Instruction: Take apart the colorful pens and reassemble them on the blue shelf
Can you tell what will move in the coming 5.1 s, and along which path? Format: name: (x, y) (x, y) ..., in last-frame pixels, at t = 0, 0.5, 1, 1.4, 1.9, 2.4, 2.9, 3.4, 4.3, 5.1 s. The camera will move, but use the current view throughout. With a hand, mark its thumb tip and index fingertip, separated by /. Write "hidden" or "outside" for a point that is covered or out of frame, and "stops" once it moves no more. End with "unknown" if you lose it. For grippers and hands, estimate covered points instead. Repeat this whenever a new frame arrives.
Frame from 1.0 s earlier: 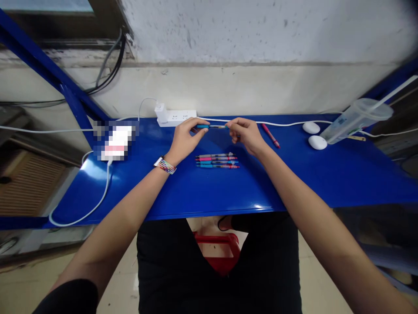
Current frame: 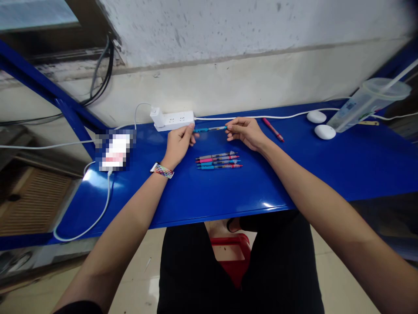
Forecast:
blue pen with blue clip: (212, 129) (213, 123) (213, 121) (211, 121) (212, 122) (212, 121) (214, 121) (216, 120) (213, 126) (213, 128)
left hand: (197, 125)/(197, 136) (193, 125)/(191, 126) (190, 121)/(187, 127) (188, 117)/(187, 132) (187, 117)/(188, 133) (188, 118)/(188, 132) (189, 120)/(189, 129) (190, 124)/(191, 126) (198, 127)/(197, 125) (200, 135)/(199, 133)
right hand: (226, 127)/(228, 127) (231, 119)/(233, 121) (235, 112)/(237, 117) (237, 120)/(236, 115) (238, 120)/(237, 115) (241, 118)/(239, 114) (241, 117)/(241, 113) (243, 115)/(241, 112) (226, 125)/(227, 122) (225, 126)/(226, 125)

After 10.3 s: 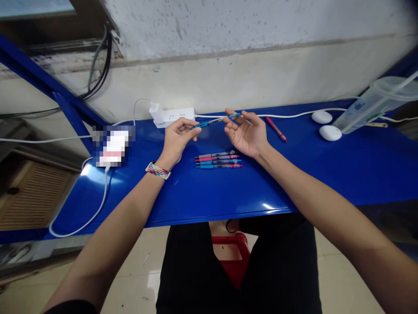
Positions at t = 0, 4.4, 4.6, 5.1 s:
blue pen with blue clip: (215, 120) (215, 150) stops
blue pen with red clip: (219, 166) (223, 162) (222, 157) (224, 147)
left hand: (202, 131)/(197, 126) (221, 161)/(223, 163) (220, 157)/(223, 158) (221, 150)/(226, 150)

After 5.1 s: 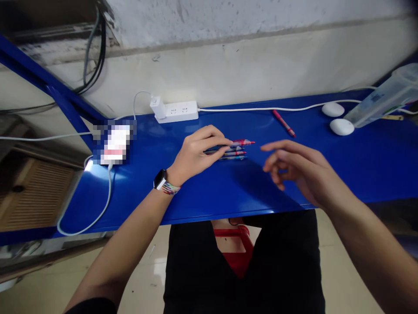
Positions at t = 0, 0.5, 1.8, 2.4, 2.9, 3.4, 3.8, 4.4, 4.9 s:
blue pen with red clip: (230, 144) (218, 125) (218, 125) (221, 116) (219, 114) stops
left hand: (227, 146)/(233, 146) (224, 126)/(221, 129) (209, 125)/(207, 130) (206, 117)/(205, 120) (201, 113)/(201, 128) (199, 121)/(199, 115) (197, 115)/(198, 120) (196, 115)/(197, 118) (193, 114)/(195, 114)
right hand: (271, 154)/(264, 154) (231, 110)/(235, 121) (234, 125)/(237, 123) (237, 115)/(242, 114) (238, 114)/(240, 111) (245, 112)/(247, 109) (245, 112)/(247, 107) stops

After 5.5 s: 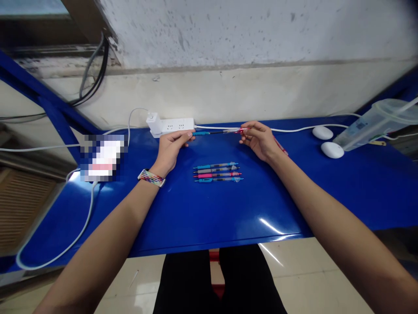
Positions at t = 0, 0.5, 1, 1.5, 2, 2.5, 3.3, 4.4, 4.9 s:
blue pen with red clip: (217, 132) (217, 136) (216, 139) (213, 140) (213, 139) (214, 140) (216, 132) stops
left hand: (193, 134)/(195, 132) (199, 136)/(198, 146) (204, 142)/(205, 132) (205, 145)/(205, 139) (205, 144)/(204, 138) (205, 142)/(206, 138) (204, 137)/(202, 133) stops
right hand: (241, 131)/(243, 128) (232, 136)/(233, 134) (230, 138)/(232, 135) (228, 140)/(230, 137) (228, 139)/(229, 137) (230, 138)/(229, 135) (237, 125)/(229, 126) (239, 126)/(231, 127) (239, 127)/(232, 128)

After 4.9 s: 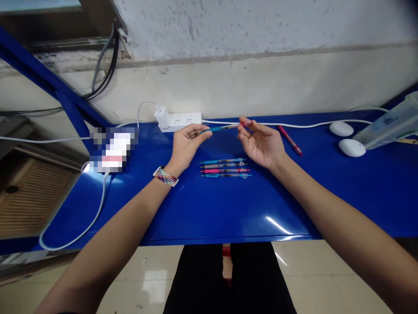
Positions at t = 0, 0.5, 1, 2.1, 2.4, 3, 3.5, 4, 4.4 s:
blue pen with red clip: (225, 127) (225, 128) (226, 129) (226, 128) (226, 128) (223, 130) (223, 148) (224, 155) (224, 157)
left hand: (212, 134)/(209, 131) (213, 134)/(210, 131) (213, 134)/(210, 131) (213, 134)/(210, 131) (213, 134)/(210, 132) (212, 136)/(208, 133) (214, 149)/(215, 151) (213, 155)/(215, 157) (212, 158)/(214, 158)
right hand: (248, 121)/(241, 123) (249, 121)/(244, 121) (251, 121)/(242, 120) (250, 123)/(244, 121) (251, 121)/(242, 122) (241, 126)/(238, 125) (236, 148)/(233, 149) (234, 153)/(234, 156) (235, 154)/(234, 158)

